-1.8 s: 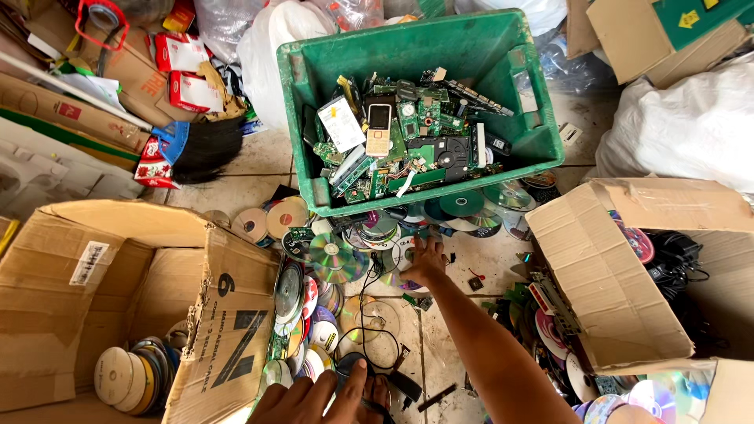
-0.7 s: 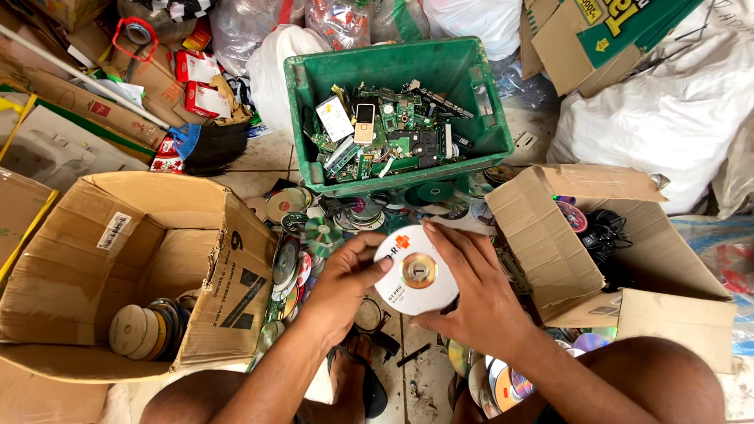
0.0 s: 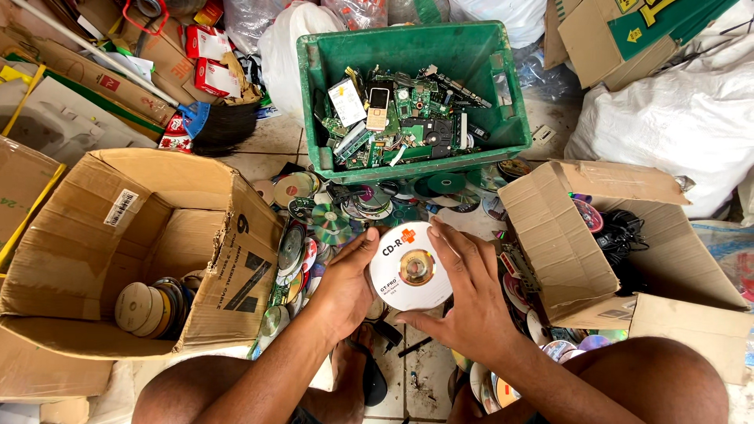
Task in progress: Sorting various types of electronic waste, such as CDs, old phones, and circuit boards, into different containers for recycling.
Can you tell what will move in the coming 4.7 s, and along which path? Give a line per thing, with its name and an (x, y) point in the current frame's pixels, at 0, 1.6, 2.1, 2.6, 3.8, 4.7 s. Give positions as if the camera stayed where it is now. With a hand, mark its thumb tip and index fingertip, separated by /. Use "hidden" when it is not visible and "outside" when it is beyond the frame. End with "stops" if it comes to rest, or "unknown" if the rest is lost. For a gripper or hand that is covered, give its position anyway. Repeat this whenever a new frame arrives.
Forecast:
white CD-R disc: (415, 266) (645, 234) (566, 252) hidden hidden hidden
left hand: (376, 233)/(385, 233) (429, 263)/(428, 262) unknown
right hand: (394, 317)/(434, 230) (670, 240)/(679, 221) (595, 250)/(608, 246) (612, 232)/(621, 223) (443, 284)/(433, 267) (440, 294)/(443, 277)

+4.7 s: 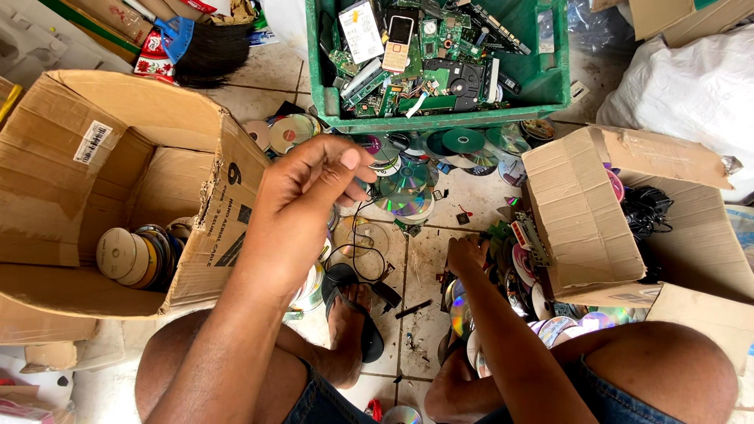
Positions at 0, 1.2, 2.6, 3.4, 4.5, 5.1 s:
black phone with open back: hidden (433, 248) (445, 238) (443, 248) (421, 229) (393, 153)
left hand: (353, 156)/(368, 166) (433, 203)/(437, 181) (432, 200)/(451, 191) (418, 192)/(443, 182) (391, 179)/(411, 152) (385, 304)/(408, 257)
right hand: (449, 265)/(453, 247) (420, 268)/(424, 238) (431, 254)/(435, 238) (451, 244)/(441, 236) (429, 253)/(442, 238) (397, 175)/(407, 165)

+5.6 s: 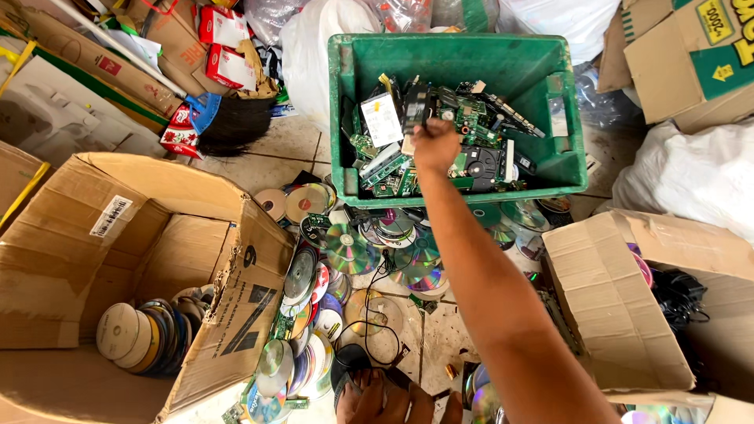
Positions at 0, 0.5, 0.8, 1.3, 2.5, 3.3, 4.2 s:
large black power adapter with cable: (405, 386) (405, 386) (405, 386) (401, 390) (378, 316) (616, 398) outside
left hand: (449, 396)/(451, 385) (412, 399)/(417, 351) (352, 391)/(390, 326) (408, 389)/(428, 345) (340, 360)/(358, 297) (497, 377)/(481, 250) (513, 400)/(530, 360)
right hand: (414, 129)/(424, 122) (424, 153)/(431, 138) (445, 300)/(446, 292) (397, 394)/(402, 362) (384, 327)/(375, 293) (542, 334)/(528, 316) outside

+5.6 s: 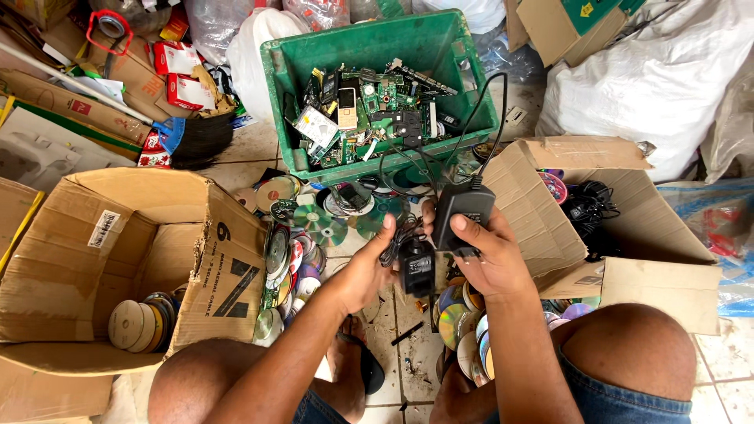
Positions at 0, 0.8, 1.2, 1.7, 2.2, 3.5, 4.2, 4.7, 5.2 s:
large black power adapter with cable: (463, 217) (442, 212) (435, 210) (440, 211) (552, 172) (570, 259) hidden hidden hidden
small black power adapter with label: (416, 265) (400, 224) (398, 217) (406, 215) (521, 202) hidden hidden hidden hidden
left hand: (387, 210)/(411, 215) (394, 234)/(392, 207) (399, 229)/(390, 199) (406, 229)/(395, 193) (485, 237)/(480, 197) (362, 284)/(379, 279) (358, 230)/(371, 202) (241, 202)/(263, 189) (178, 212)/(208, 194)
right hand: (451, 220)/(439, 193) (447, 218)/(442, 183) (440, 211)/(433, 188) (443, 209)/(438, 183) (556, 169)/(547, 151) (575, 251)/(594, 239) (559, 185)/(548, 172) (403, 288)/(402, 279) (410, 295)/(403, 288)

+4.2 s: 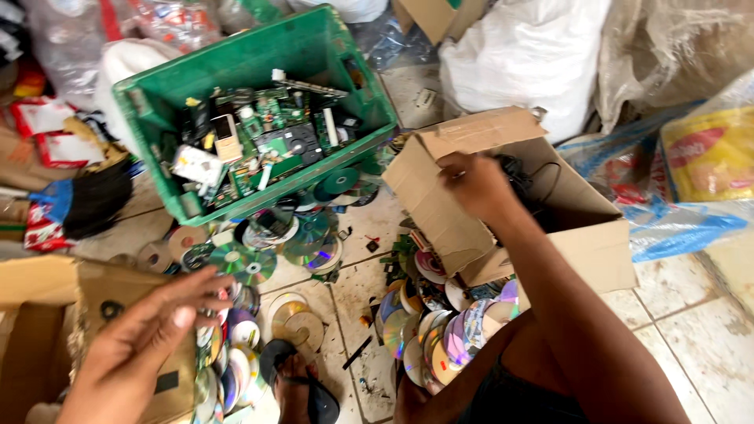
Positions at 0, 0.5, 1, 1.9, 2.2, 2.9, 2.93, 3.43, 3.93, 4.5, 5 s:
black keypad phone: (271, 223) (271, 223) (271, 223) (261, 219) (260, 255) (150, 299) (148, 301) (150, 306) (166, 295) (224, 181) (244, 86)
left hand: (194, 316)/(216, 271) outside/(35, 314) outside unknown
right hand: (450, 181)/(438, 170) (331, 318)/(331, 307) (346, 318)/(340, 311) (267, 240)/(273, 226) (249, 251)/(257, 246) (185, 322)/(154, 287) (181, 324)/(149, 288) (151, 320)/(138, 293) (165, 309)/(154, 284) (220, 194)/(229, 173) (241, 101)/(255, 89)

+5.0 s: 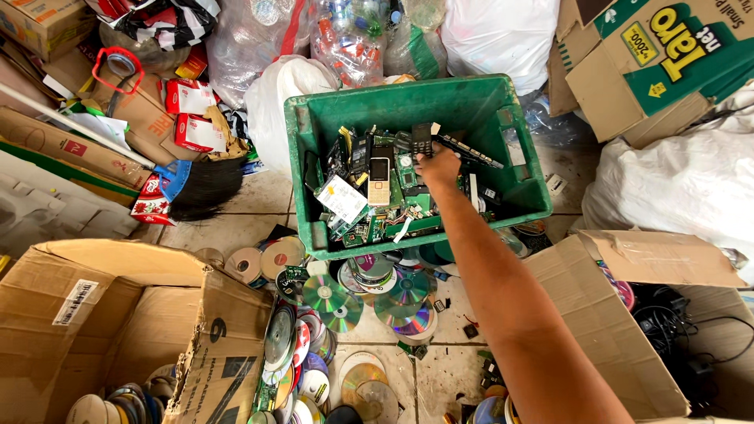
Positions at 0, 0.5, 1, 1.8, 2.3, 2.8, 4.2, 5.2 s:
small black charger plug: hidden hidden hidden hidden (395, 271) (409, 307) (572, 422) (666, 306)
right hand: (415, 155)/(429, 146) (430, 177)/(434, 164) (438, 371)/(431, 360) (395, 316)/(396, 289) (386, 281)/(382, 260) (418, 312)/(420, 293) outside (652, 313)/(650, 315)

